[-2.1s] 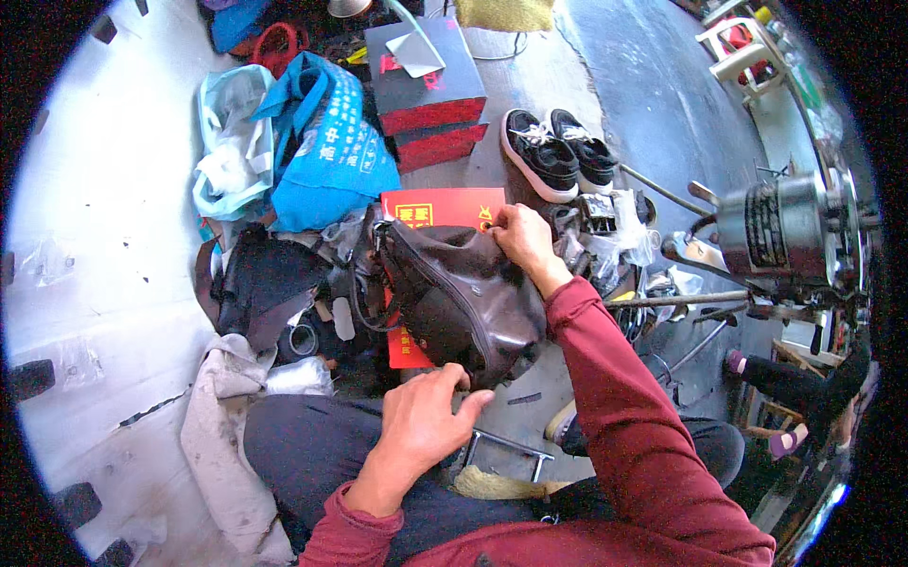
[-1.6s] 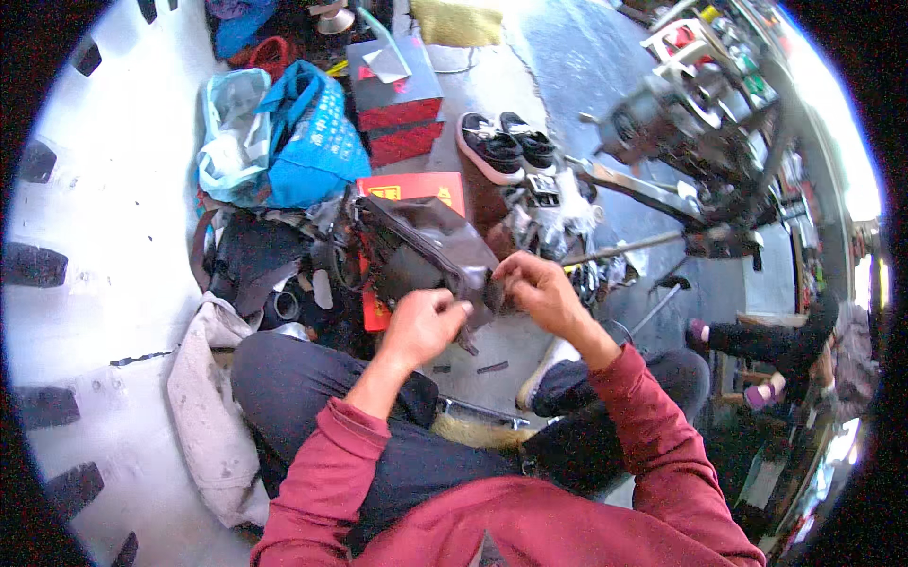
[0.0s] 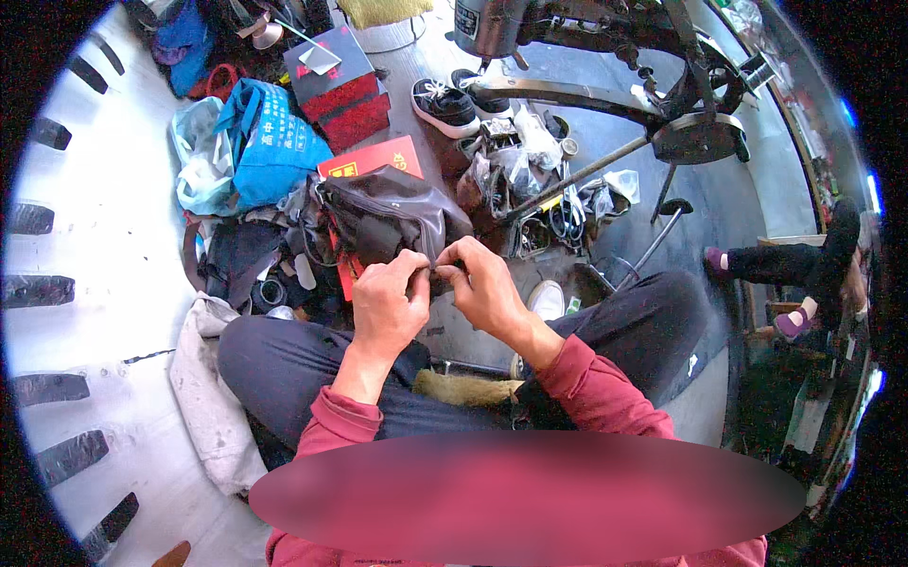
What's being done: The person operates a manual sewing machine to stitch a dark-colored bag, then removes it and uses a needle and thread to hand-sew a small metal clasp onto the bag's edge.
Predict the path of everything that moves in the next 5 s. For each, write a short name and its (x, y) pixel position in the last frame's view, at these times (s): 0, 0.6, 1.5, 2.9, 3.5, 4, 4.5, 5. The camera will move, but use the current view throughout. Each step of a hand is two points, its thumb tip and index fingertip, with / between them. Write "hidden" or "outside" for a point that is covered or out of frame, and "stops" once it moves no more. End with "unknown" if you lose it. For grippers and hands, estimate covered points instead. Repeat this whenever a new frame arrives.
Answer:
dark brown leather bag: (397, 220) (397, 216) (394, 213) (408, 217) (388, 219) (375, 212) (396, 230) (396, 224)
left hand: (424, 269)/(423, 262) (419, 271)/(419, 272) (422, 270)/(425, 269) (406, 279)/(420, 261) (423, 290)/(434, 283) (312, 196)/(319, 188) (359, 248)/(361, 240) (382, 297)/(399, 275)
right hand: (445, 268)/(447, 260) (445, 259)/(443, 263) (436, 263)/(437, 269) (443, 226)/(445, 236) (428, 242)/(436, 233) (450, 123)/(447, 147) (445, 204)/(443, 199) (435, 262)/(427, 249)

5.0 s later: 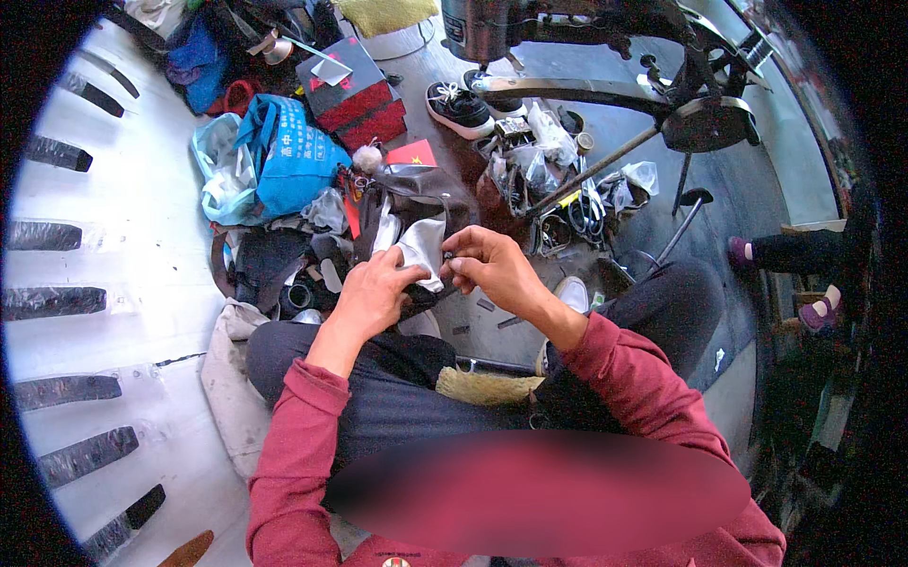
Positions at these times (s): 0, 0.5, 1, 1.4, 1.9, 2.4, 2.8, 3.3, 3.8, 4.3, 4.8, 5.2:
dark brown leather bag: (414, 227) (418, 222) (413, 208) (415, 204) (416, 203) (414, 205) (414, 207) (412, 208) (414, 206) (414, 206) (419, 204) (421, 205)
left hand: (404, 298)/(420, 276) (420, 259)/(423, 257) (433, 251)/(433, 253) (436, 253)/(435, 257) (437, 254)/(436, 256) (437, 256)/(436, 258) (437, 260)/(436, 262) (439, 266)/(439, 266) stops
right hand: (453, 262)/(445, 250) (459, 261)/(447, 255) (467, 246)/(455, 244) (464, 247)/(458, 251) (463, 242)/(463, 247) (460, 247)/(462, 254) (459, 255)/(460, 260) (455, 261)/(458, 265) (457, 258)/(459, 263) (456, 259)/(459, 263) (447, 257)/(451, 260) (449, 255)/(451, 257)

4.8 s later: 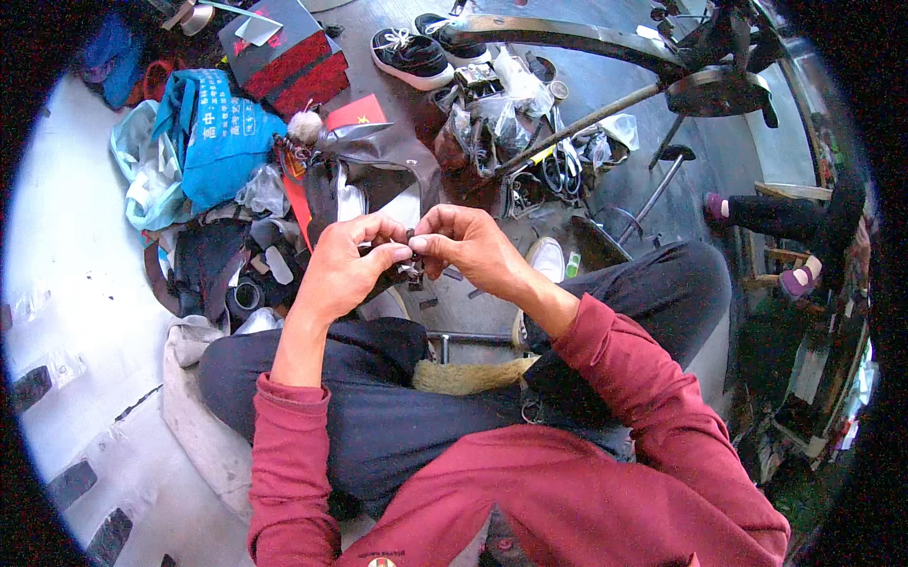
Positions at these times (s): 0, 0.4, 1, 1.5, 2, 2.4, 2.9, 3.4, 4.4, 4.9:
dark brown leather bag: (372, 179) (375, 180) (380, 179) (377, 188) (462, 428) (524, 415) (569, 329) (717, 458) (660, 383) (647, 372)
left hand: (405, 254)/(403, 247) (408, 253)/(407, 246) (379, 238)/(384, 235) (350, 251)/(350, 245) (421, 544)/(424, 505) (499, 520)/(493, 508) (542, 451)/(537, 441) outside/(602, 563) (595, 486)/(589, 473) (582, 482)/(573, 467)
right hand: (412, 241)/(416, 242) (414, 237)/(416, 239) (426, 274)/(415, 259) (398, 264)/(388, 251) (484, 513)/(468, 506) (520, 520)/(517, 504) (562, 454)/(558, 441) outside/(616, 562) (600, 490)/(600, 471) (592, 478)/(589, 461)

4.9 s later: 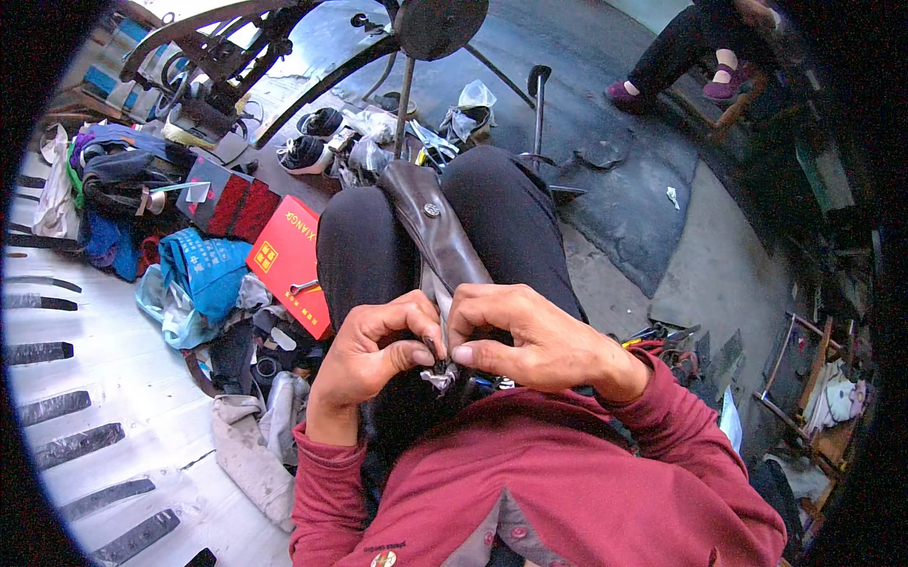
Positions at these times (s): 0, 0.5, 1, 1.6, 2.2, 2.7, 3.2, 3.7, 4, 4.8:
small metal zipper slider: hidden hidden (449, 352) (456, 344) (462, 328) (464, 340) (470, 353) stops
left hand: (438, 361)/(436, 355) (445, 358)/(435, 353) (442, 347)/(438, 343) (445, 342)/(442, 339) (438, 331)/(445, 307) (432, 359)/(430, 347) (437, 366)/(441, 356) (440, 369)/(443, 354) (446, 365)/(451, 346) (437, 368)/(442, 356)

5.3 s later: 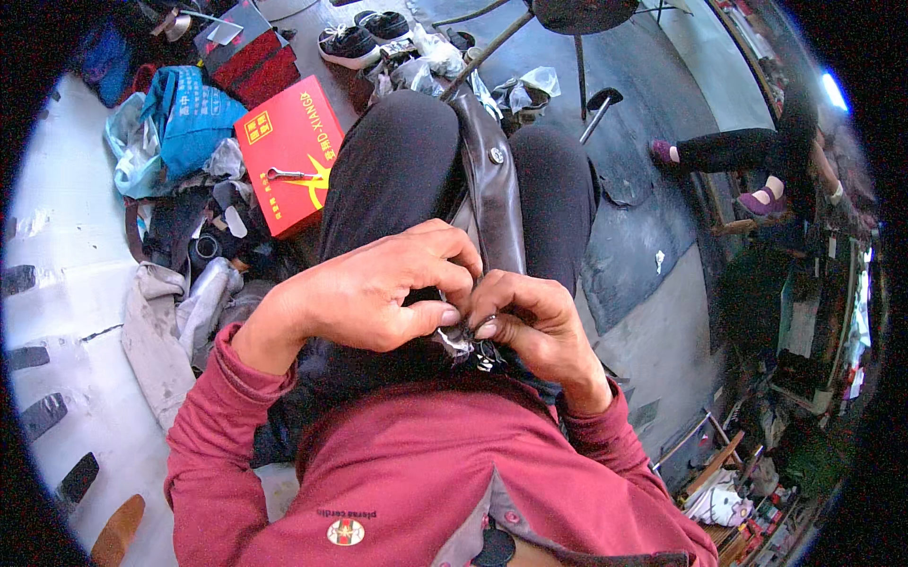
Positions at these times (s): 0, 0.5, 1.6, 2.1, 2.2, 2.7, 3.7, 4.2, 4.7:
dark brown leather bag: (491, 191) (490, 193) (492, 194) (492, 195) (492, 196) (491, 195) (482, 207) stops
small metal zipper slider: hidden hidden (468, 332) (466, 330) (469, 327) (471, 319) (439, 313) (438, 316) (445, 320)
left hand: (443, 322)/(456, 310) (442, 323)/(458, 310) (443, 326)/(451, 311) (450, 325)/(450, 313) (450, 324)/(452, 310) (448, 317)/(447, 289) (431, 321)/(418, 320) (429, 328)/(416, 327) (437, 331)/(424, 330)
right hand: (480, 326)/(477, 323) (481, 326)/(474, 322) (473, 332)/(471, 324) (470, 334)/(470, 327) (469, 332)/(471, 327) (469, 324)/(472, 315) (445, 314)/(445, 306) (440, 325)/(443, 313) (449, 328)/(449, 315)

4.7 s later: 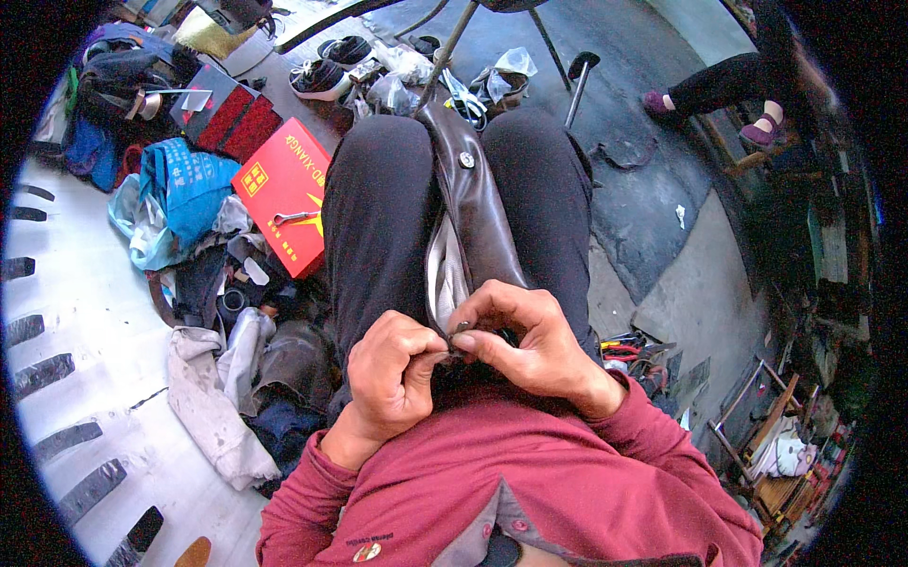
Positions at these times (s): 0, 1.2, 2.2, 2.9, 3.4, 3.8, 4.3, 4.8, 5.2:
small metal zipper slider: (458, 330) (473, 322) (456, 318) (451, 310) (464, 311) (462, 322) (461, 300) (456, 310) (452, 313)
left hand: (450, 344)/(437, 345) (447, 330)/(449, 317) (442, 312)/(444, 308) (443, 302)/(438, 297) (435, 310)/(443, 302) (440, 322)/(444, 312) (440, 328)/(437, 310) (445, 328)/(438, 328) (441, 327)/(428, 327)
right hand: (463, 337)/(461, 325) (477, 325)/(472, 316) (470, 320)/(468, 309) (461, 312)/(455, 306) (465, 319)/(462, 309) (477, 312)/(467, 314) (458, 310)/(462, 308) (450, 313)/(461, 304) (452, 319)/(459, 304)

